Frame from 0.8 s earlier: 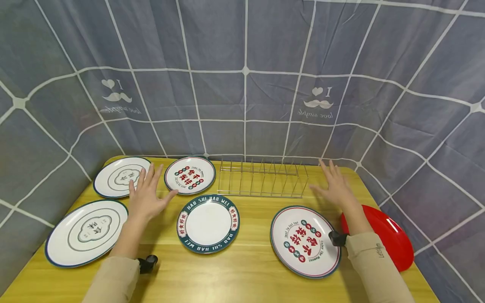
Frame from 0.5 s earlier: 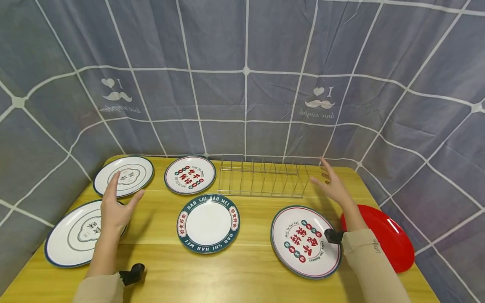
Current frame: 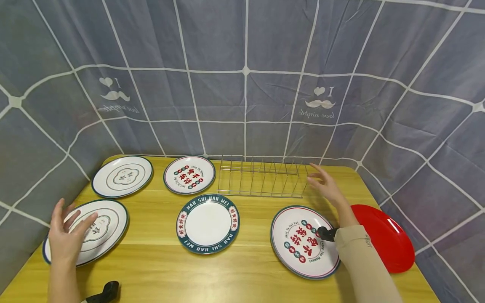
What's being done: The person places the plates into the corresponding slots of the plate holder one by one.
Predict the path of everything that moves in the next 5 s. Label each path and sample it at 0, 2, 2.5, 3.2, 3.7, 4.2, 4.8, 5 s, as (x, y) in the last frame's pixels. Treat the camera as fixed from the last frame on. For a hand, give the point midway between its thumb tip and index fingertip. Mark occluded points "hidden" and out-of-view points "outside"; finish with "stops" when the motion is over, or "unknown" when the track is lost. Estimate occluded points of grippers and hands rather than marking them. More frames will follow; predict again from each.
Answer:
white blue-rimmed plate with grey emblem: (88, 231) (87, 232) (90, 227) (145, 173) (218, 154) (266, 153) (287, 158) (290, 158)
left hand: (76, 209) (51, 241) (52, 235) (116, 178) (196, 152) (252, 148) (287, 153) (293, 154)

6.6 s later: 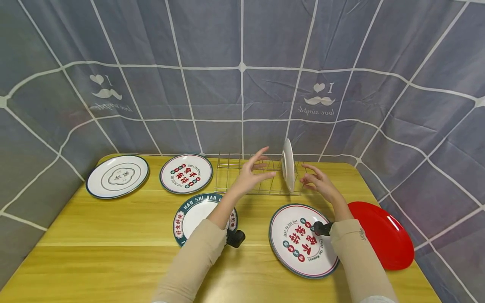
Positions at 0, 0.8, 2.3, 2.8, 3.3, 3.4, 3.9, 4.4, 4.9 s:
plate with wide teal lettered rim: (202, 219) (202, 219) (207, 222) (208, 210) (228, 174) (234, 168) (260, 153) (275, 156) (277, 163)
left hand: (268, 160) (187, 184) (183, 214) (188, 199) (210, 169) (217, 165) (252, 153) (276, 155) (283, 162)

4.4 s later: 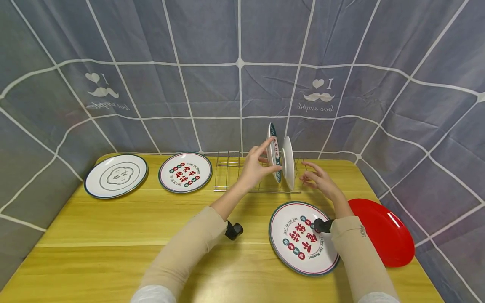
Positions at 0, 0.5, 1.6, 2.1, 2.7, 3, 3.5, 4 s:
plate with wide teal lettered rim: (274, 153) (277, 161) stops
left hand: (275, 152) (282, 159) (246, 152) (180, 167) (162, 179) (167, 179) (169, 183) (166, 183)

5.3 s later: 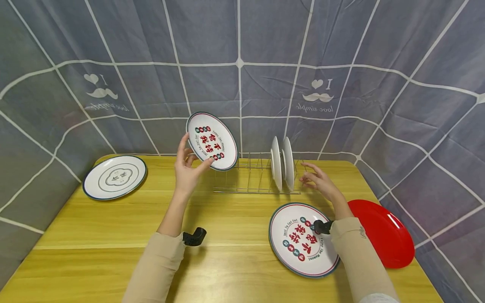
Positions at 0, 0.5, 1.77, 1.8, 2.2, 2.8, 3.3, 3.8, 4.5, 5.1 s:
small white plate with red characters: (211, 141) (254, 147) (264, 164) stops
left hand: (198, 148) (246, 148) (269, 161) (269, 161) (249, 158) (147, 172) (101, 192) (98, 188) (100, 192) (99, 194)

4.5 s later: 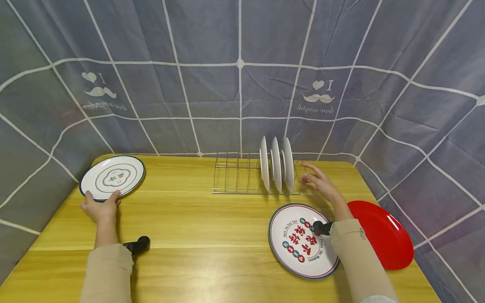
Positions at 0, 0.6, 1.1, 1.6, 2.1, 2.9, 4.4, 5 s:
white blue-rimmed plate with grey emblem: (112, 178) (118, 180) (134, 180) (152, 163) (199, 149) (247, 152) (252, 163) (252, 163)
left hand: (98, 192) (96, 195) (109, 188) (129, 168) (177, 151) (242, 150) (250, 185) (267, 216)
right hand: (301, 169) (300, 169) (301, 169) (300, 168) (301, 169) (301, 169) (315, 172) (344, 215)

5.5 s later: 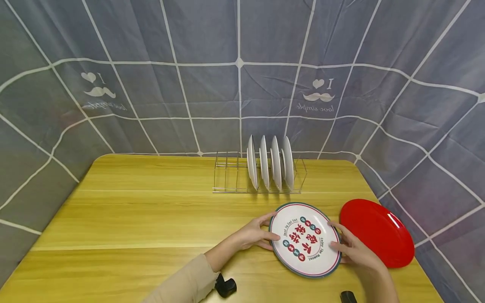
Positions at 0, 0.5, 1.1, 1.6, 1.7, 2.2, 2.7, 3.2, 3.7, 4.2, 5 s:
large white plate with red characters: (305, 240) (301, 238) (288, 228) (245, 193) (233, 182) (210, 149) (230, 150) (237, 149) (240, 152) (241, 159) (240, 154)
left hand: (277, 226) (272, 226) (256, 217) (211, 191) (198, 182) (188, 153) (219, 150) (233, 149) (243, 156) (244, 165) (255, 175)
right hand: (329, 234) (322, 232) (312, 219) (308, 180) (307, 175) (300, 168) (300, 168) (300, 169) (300, 169) (299, 169) (331, 173)

